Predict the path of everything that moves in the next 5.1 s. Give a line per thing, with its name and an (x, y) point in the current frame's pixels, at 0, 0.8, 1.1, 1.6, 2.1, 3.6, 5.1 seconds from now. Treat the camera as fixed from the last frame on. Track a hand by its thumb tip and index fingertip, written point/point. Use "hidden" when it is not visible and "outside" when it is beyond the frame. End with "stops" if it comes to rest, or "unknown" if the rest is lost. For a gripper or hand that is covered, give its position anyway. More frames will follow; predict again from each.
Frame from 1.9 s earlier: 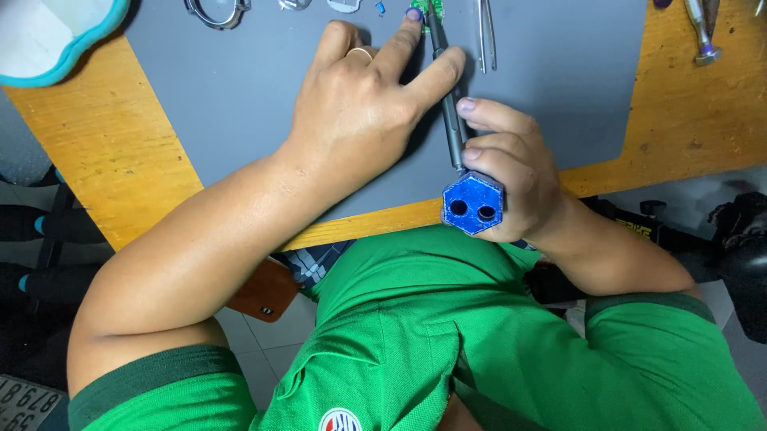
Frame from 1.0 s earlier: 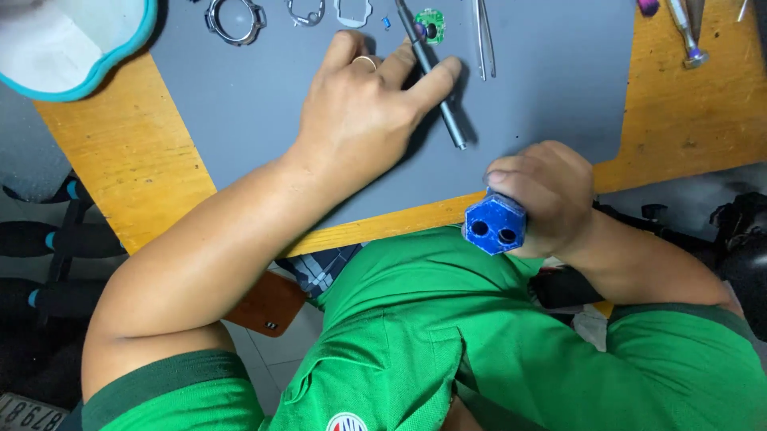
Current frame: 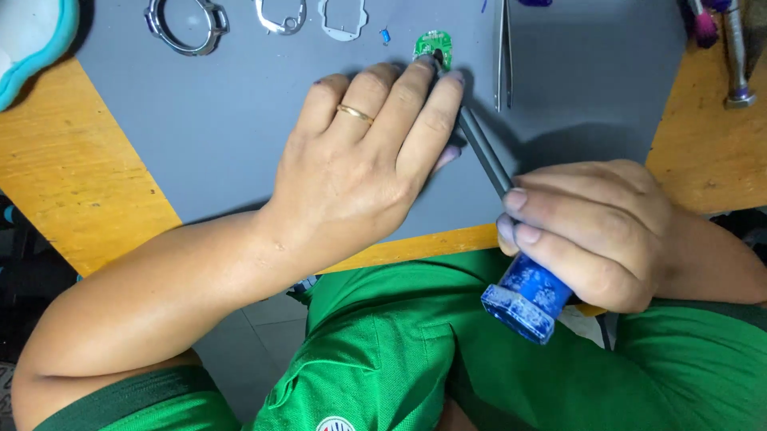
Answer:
blue hexagonal metal block: (536, 283) (498, 259) (492, 260) (487, 261) (503, 270) (498, 284) (672, 165)
dark gray pen-shaped screwdriver: (479, 146) (457, 122) (456, 121) (456, 124) (465, 129) (458, 186) (594, 73)
left hand: (457, 141)/(456, 72) (445, 120)/(448, 57) (446, 117)/(449, 55) (441, 116)/(452, 51) (468, 137)/(457, 60) (425, 166)/(465, 141) (437, 76)/(417, 49)
right hand: (494, 230)/(521, 227) (494, 231)/(483, 218) (488, 225)/(478, 220) (488, 234)/(476, 224) (489, 235)/(484, 218) (467, 239)/(496, 245) (564, 79)/(691, 20)

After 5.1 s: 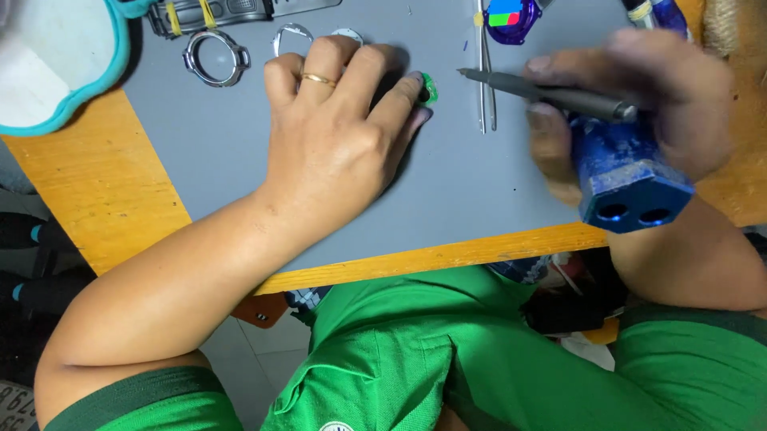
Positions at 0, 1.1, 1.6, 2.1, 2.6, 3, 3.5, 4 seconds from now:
blue hexagonal metal block: (621, 168) (569, 177) (527, 195) (485, 235) (510, 230) (557, 214) (603, 214) (621, 218)
dark gray pen-shaped screwdriver: (551, 93) (526, 128) (495, 146) (463, 163) (481, 163) (522, 146) (544, 142) (556, 146)
left hand: (427, 99)/(408, 76) (424, 142)/(405, 85) (423, 141)/(400, 99) (427, 143)/(406, 97) (408, 109)/(397, 96) (405, 102)/(409, 81) (417, 130)/(425, 116) (415, 131)/(407, 134)
right hand: (530, 100)/(618, 51) (500, 152)/(520, 118) (473, 160)/(499, 145) (451, 178)/(463, 173) (463, 175)/(481, 160) (496, 141)/(526, 136) (515, 136)/(545, 138) (525, 133)/(556, 142)

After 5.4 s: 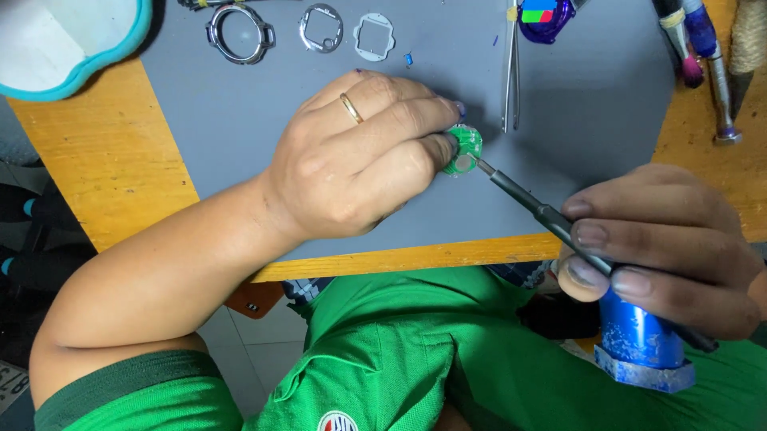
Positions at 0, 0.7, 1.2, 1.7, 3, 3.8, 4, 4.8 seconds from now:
blue hexagonal metal block: (638, 326) (600, 304) (546, 284) (543, 293) (532, 303) (495, 256) (484, 252) (485, 243)
dark gray pen-shaped screwdriver: (587, 248) (563, 218) (528, 201) (539, 196) (539, 200) (465, 182) (449, 178) (448, 171)
small round green circuit board: (459, 150) (467, 166) (475, 183) (489, 200) (487, 212) (433, 107) stops
left hand: (443, 141)/(435, 150) (459, 152)/(441, 166) (462, 156)/(453, 179) (482, 205)/(478, 175) (473, 198)/(453, 216) (400, 146)/(403, 128) (420, 164)/(417, 152) (413, 154)/(418, 141)
right hand: (562, 266)/(625, 279) (547, 246)/(590, 257) (512, 215)/(508, 222) (526, 231)/(508, 239) (519, 235)/(507, 257) (453, 201)/(465, 206) (447, 199)/(450, 203) (448, 196)/(446, 196)

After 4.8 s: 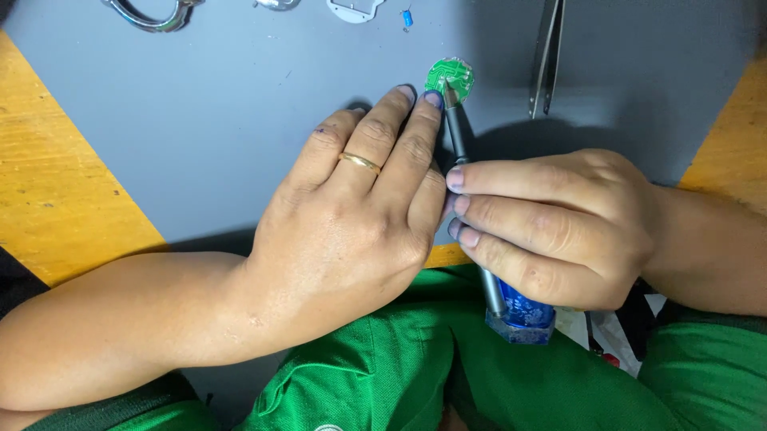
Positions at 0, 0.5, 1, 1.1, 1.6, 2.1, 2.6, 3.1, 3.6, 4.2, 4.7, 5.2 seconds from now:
blue hexagonal metal block: (523, 306) (531, 309) (529, 313) (532, 314) (535, 316) (541, 324) (599, 423) (524, 407) (497, 351) (516, 343) stops
dark gray pen-shaped screwdriver: (471, 198) (474, 197) (472, 200) (473, 201) (474, 203) (481, 227) (509, 284) (489, 279) (460, 224) (468, 208) stops
left hand: (424, 181)/(428, 151) (430, 177)/(423, 147) (428, 172)/(420, 154) (422, 173)/(414, 159) (409, 159)/(409, 177) (444, 143)/(462, 128) (445, 184)/(468, 171) (445, 205)/(475, 185) (438, 168)/(470, 138) (443, 152)/(480, 115) stops
right hand: (471, 235)/(468, 232) (469, 243)/(465, 237) (465, 240)/(462, 237) (470, 243)/(461, 237) (472, 246)/(461, 241) (477, 261)/(464, 242) (514, 338)/(564, 348) (477, 345)/(492, 343) (451, 280)/(466, 282) (459, 276)/(475, 272) (460, 273)/(472, 270) (461, 289)/(478, 274)

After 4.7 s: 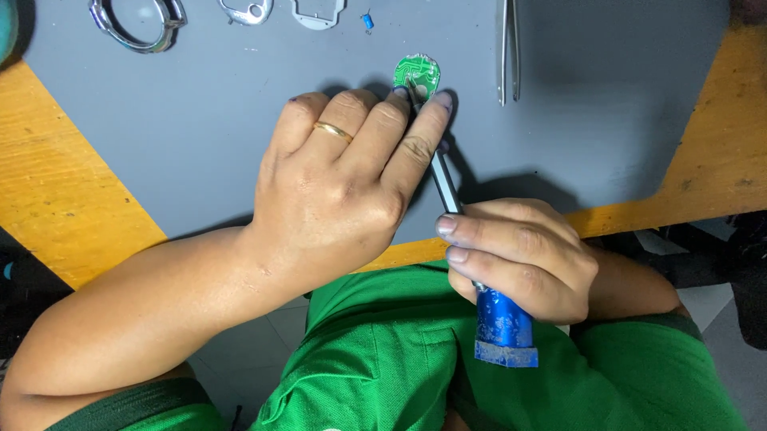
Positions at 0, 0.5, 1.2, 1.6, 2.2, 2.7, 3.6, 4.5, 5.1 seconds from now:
blue hexagonal metal block: (505, 317) (503, 321) (493, 319) (488, 329) (513, 390) (483, 329) (525, 404) (473, 351) (457, 361)
dark gray pen-shaped screwdriver: (443, 186) (446, 185) (442, 182) (439, 190) (435, 218) (440, 211) (441, 208) (434, 210) (431, 225)
left hand: (411, 134)/(446, 94) (409, 134)/(449, 97) (412, 128)/(446, 89) (415, 138)/(441, 104) (404, 146)/(429, 126) (402, 145)/(442, 124) (410, 138)/(445, 116) (399, 141)/(429, 115) (430, 172)/(427, 137)
right hand: (447, 253)/(455, 246) (448, 268)/(460, 250) (441, 261)/(453, 248) (432, 275)/(452, 253) (465, 369)/(519, 367) (474, 310)/(477, 274) (475, 393)/(526, 364) (436, 286)/(462, 278) (431, 297)/(450, 279)

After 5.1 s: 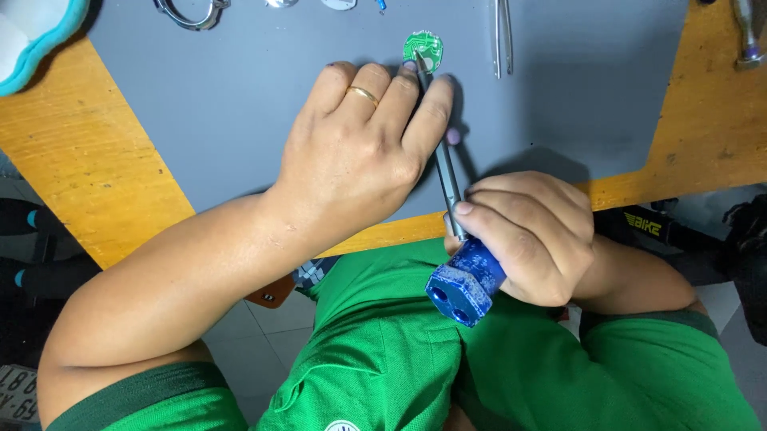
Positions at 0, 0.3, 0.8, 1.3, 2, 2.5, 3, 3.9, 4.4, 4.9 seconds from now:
blue hexagonal metal block: (470, 278) (491, 281) (506, 356) (481, 295) (501, 294) (512, 271) (484, 282) (491, 277) (493, 281) (491, 270)
dark gray pen-shaped screwdriver: (442, 156) (442, 158) (440, 164) (440, 157) (439, 156) (433, 148) (437, 157) (436, 157) (434, 158) (430, 140)
left hand: (440, 107)/(437, 80) (440, 106)/(435, 86) (440, 114)/(427, 100) (418, 114)/(443, 94) (437, 110)/(434, 90) (432, 103)/(439, 84) (425, 114)/(438, 100) (425, 105)/(431, 96) (434, 116)/(430, 96) (413, 98)/(428, 83)
right hand: (444, 223)/(461, 204) (439, 278)/(493, 227) (465, 344)/(518, 328) (482, 269)/(481, 242) (497, 260)/(501, 237) (503, 253)/(517, 198) (481, 256)/(481, 230) (488, 236)/(488, 221) (481, 242)/(488, 223) (445, 259)/(494, 213)

